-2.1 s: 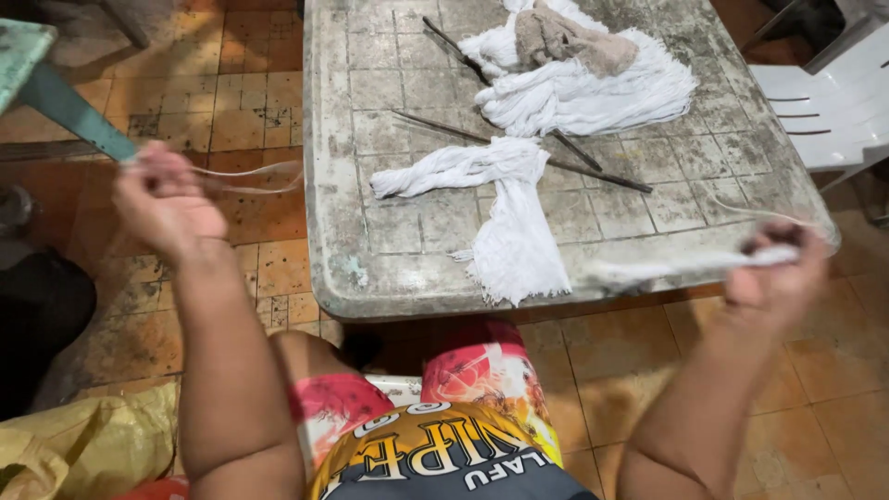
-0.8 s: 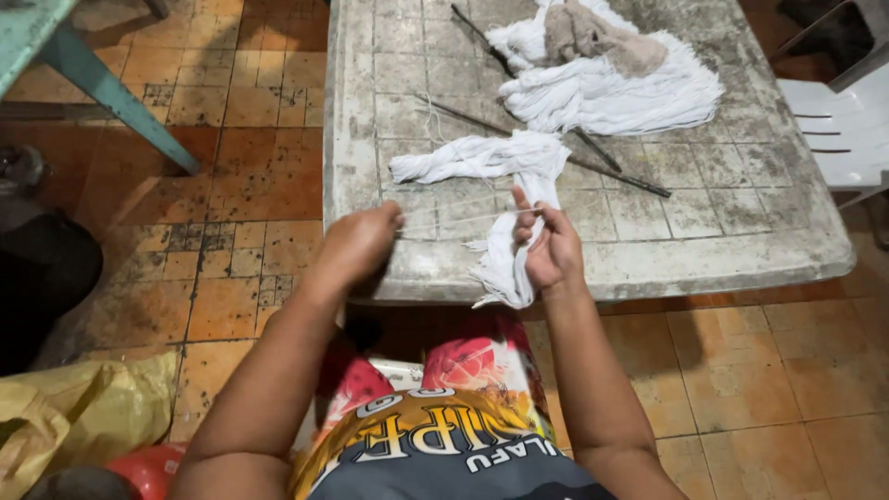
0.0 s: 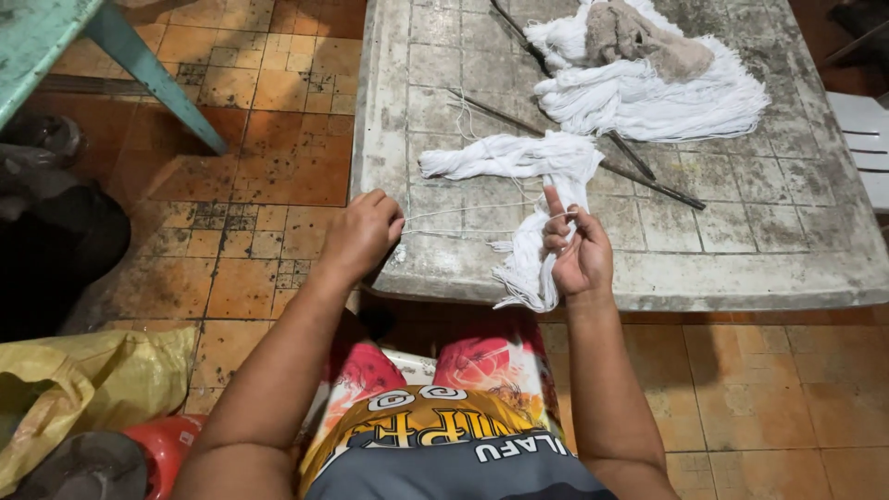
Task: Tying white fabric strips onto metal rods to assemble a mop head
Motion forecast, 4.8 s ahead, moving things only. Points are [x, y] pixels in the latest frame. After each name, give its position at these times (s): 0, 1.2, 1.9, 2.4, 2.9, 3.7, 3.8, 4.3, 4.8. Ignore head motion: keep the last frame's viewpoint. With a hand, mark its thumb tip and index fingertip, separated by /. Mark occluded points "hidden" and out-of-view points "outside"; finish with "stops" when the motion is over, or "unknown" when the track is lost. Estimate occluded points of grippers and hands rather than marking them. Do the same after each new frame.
small bunch of knotted white strings: [545, 267] [526, 261] [497, 276] [506, 270] [528, 270] [661, 286] [678, 291] [564, 223] [532, 230]
single white string: [479, 219] [467, 240] [477, 252] [487, 234] [502, 244] hidden hidden hidden hidden
single white string: [465, 118] [465, 118] [465, 118] [465, 118] [465, 118] [465, 118] [465, 118] [476, 117] [489, 215]
left hand: [403, 224]/[394, 221] [432, 216]/[448, 207] [495, 260]/[496, 250] [482, 232]/[479, 226] [492, 241]/[493, 236] [518, 214]/[515, 212] [522, 196]/[522, 194] [536, 189]/[525, 187] [506, 190]/[505, 187]
right hand: [577, 210]/[573, 212] [498, 255]/[503, 225] [486, 250]/[474, 247] [496, 238]/[496, 237] [512, 244]/[514, 239] [746, 252]/[746, 237] [788, 258]/[809, 225] [560, 221]/[577, 187] [505, 210]/[503, 208]

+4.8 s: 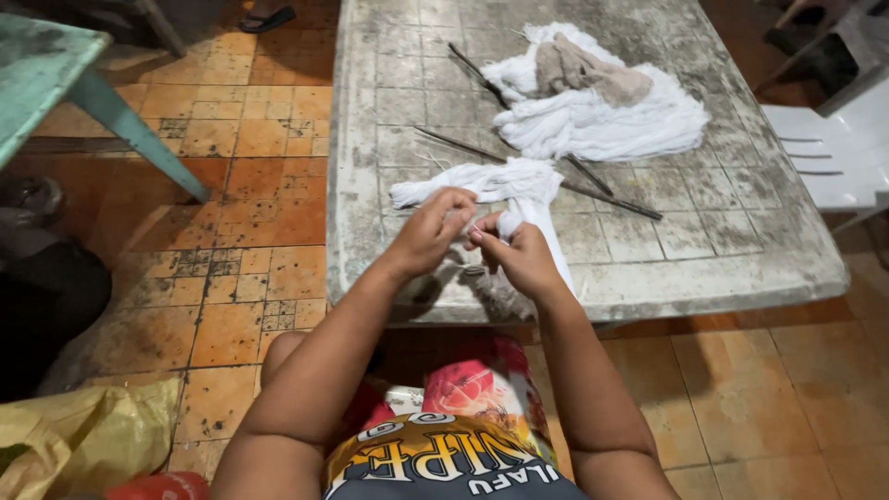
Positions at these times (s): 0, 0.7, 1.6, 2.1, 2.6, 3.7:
small bunch of knotted white strings: [500, 250] [540, 279] [534, 282] [558, 271] [490, 274] [471, 301]
single white string: [458, 239] [433, 244] [441, 248] [450, 229] [388, 257] [459, 273]
left hand: [472, 215]/[472, 212] [368, 237]/[365, 235] [375, 243]/[370, 241] [372, 239]/[359, 235] [468, 271]/[473, 248] [453, 274]/[451, 269]
right hand: [473, 234]/[472, 232] [558, 214]/[550, 227] [532, 226]/[530, 237] [571, 226]/[563, 222] [460, 268]/[460, 266] [463, 264]/[462, 260]

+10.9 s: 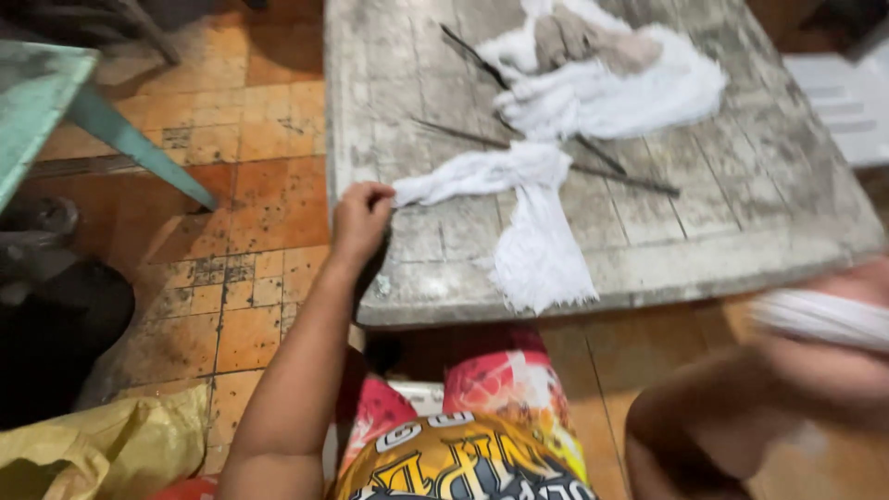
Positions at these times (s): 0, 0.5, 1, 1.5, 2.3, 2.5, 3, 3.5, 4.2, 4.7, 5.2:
small bunch of knotted white strings: [820, 317] [451, 192] [448, 195] [449, 190] [508, 246] [528, 231] [535, 235] [539, 235] [567, 226] [484, 257] [535, 241]
single white string: hidden hidden hidden [257, 170] [454, 201] [441, 204] [460, 219] [452, 209] [458, 201] [378, 253] [450, 258]
left hand: [388, 200]/[392, 192] [386, 186]/[388, 177] [410, 169]/[406, 166] [143, 160]/[136, 166] [420, 209]/[424, 200] [364, 220]/[365, 213] [402, 244]/[400, 239] [386, 256]/[380, 255] [364, 227]/[354, 226] [447, 255]/[452, 228] [423, 267]/[430, 257]
right hand: [787, 166]/[755, 147] [432, 208]/[430, 165] [423, 217]/[428, 166] [423, 217]/[434, 163] [487, 194]/[484, 205] [541, 176]/[537, 178] [547, 179]/[544, 177] [551, 179]/[547, 180] [576, 171]/[578, 174] [448, 255]/[448, 248] [522, 220]/[526, 223]

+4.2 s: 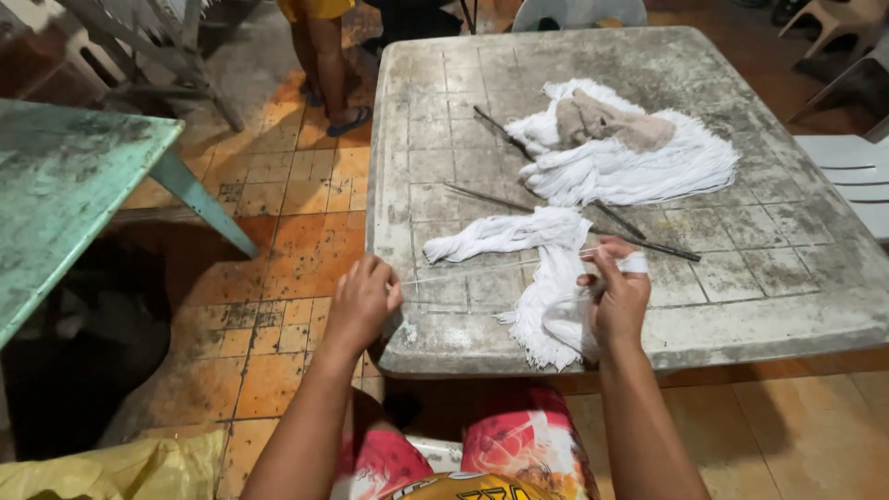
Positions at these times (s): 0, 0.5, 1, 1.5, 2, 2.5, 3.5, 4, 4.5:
small bunch of knotted white strings: [589, 299] [510, 323] [559, 310] [496, 346] [532, 321] [509, 327] [507, 348] [529, 346] [539, 286]
single white string: [486, 269] [412, 312] [478, 321] [435, 318] [488, 323] [480, 314] [490, 321] hidden hidden
left hand: [398, 288]/[389, 287] [476, 318]/[482, 294] [453, 328]/[459, 319] [457, 325]/[473, 305] [495, 332]/[494, 322] [473, 313]/[472, 305] [482, 325]/[480, 319] [499, 345]/[501, 342] [433, 268]/[427, 262]
right hand: [596, 248]/[599, 251] [476, 319]/[477, 312] [547, 290]/[551, 293] [470, 348]/[467, 335] [498, 326]/[490, 327] [485, 320]/[485, 319] [516, 311]/[512, 319] [515, 347]/[505, 291] [491, 257]/[499, 223]

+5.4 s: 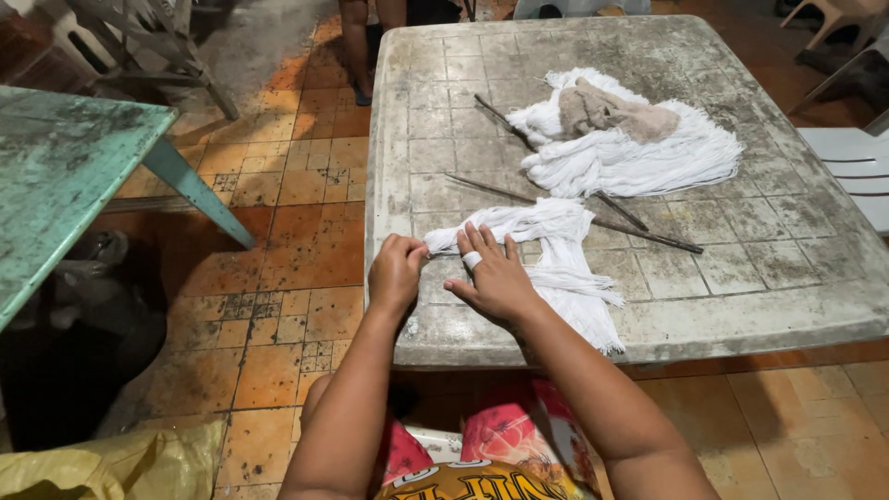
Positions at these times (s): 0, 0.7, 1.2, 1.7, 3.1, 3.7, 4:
small bunch of knotted white strings: [535, 278] [548, 279] [509, 307] [552, 301] [563, 302] [519, 290] [475, 315]
single white string: hidden [160, 335] [461, 282] [489, 259] [488, 271] [429, 285] [447, 318]
left hand: [428, 250]/[424, 250] [261, 271]/[260, 263] [458, 276]/[465, 269] [447, 277]/[447, 286] [432, 295]/[427, 293] [374, 291]/[385, 285] [446, 319]/[459, 304]
right hand: [443, 285]/[459, 235] [469, 250]/[474, 219] [483, 286]/[484, 286] [562, 246]/[556, 253] [588, 250]/[583, 249] [485, 298]/[488, 291] [449, 321]/[459, 311]

